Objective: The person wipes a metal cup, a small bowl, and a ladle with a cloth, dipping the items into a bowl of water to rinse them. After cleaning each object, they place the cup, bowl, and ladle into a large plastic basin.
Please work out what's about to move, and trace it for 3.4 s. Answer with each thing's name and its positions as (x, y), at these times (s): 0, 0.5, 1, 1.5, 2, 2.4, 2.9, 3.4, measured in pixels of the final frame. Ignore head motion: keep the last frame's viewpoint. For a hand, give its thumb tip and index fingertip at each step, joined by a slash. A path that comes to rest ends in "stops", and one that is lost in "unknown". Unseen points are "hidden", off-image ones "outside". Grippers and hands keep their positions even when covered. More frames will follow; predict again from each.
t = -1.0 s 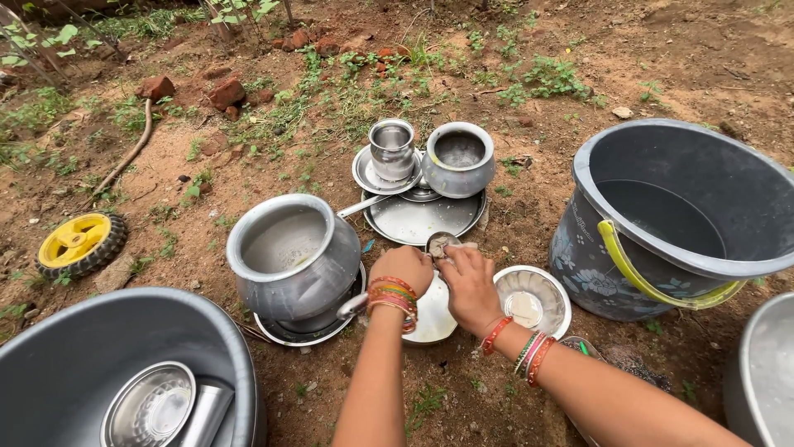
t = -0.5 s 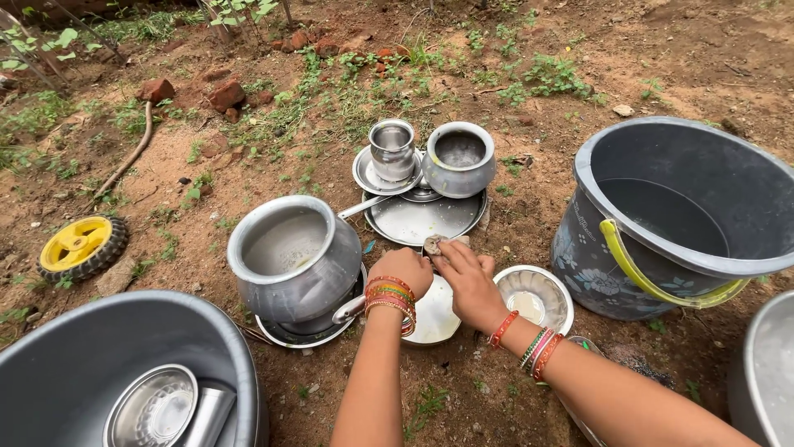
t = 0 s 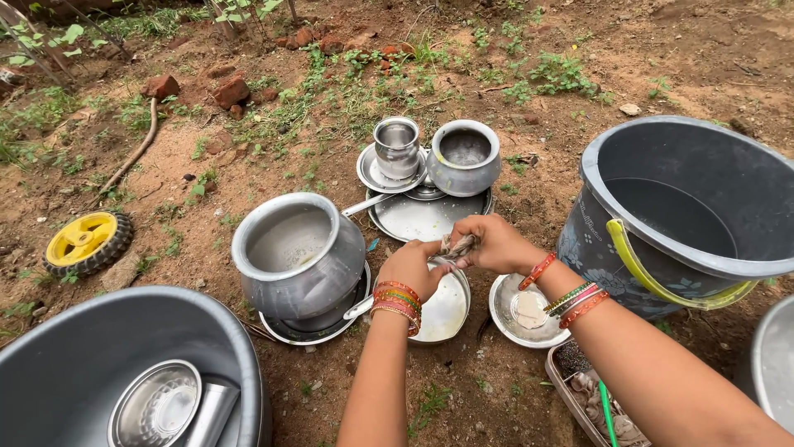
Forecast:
steel ladle: (432, 263) (451, 291) (457, 287) (453, 230) (461, 226) (453, 227) (450, 207) (419, 233)
grey-brown wiping cloth: (462, 246) (418, 233) (425, 218) (444, 211) (464, 206) (445, 205) (485, 187) hidden
left hand: (451, 268)/(443, 248) (435, 237)/(437, 230) (446, 243)/(443, 227) (457, 244)/(446, 222) (467, 244)/(464, 214) (462, 244)/(453, 223) (448, 203)/(453, 204) (429, 212)/(420, 223)
right hand: (457, 270)/(456, 249) (435, 236)/(427, 217) (429, 217)/(427, 208) (460, 198)/(446, 204) (472, 191)/(458, 195) (463, 188)/(445, 194) (461, 214)/(457, 185) (441, 206)/(427, 211)

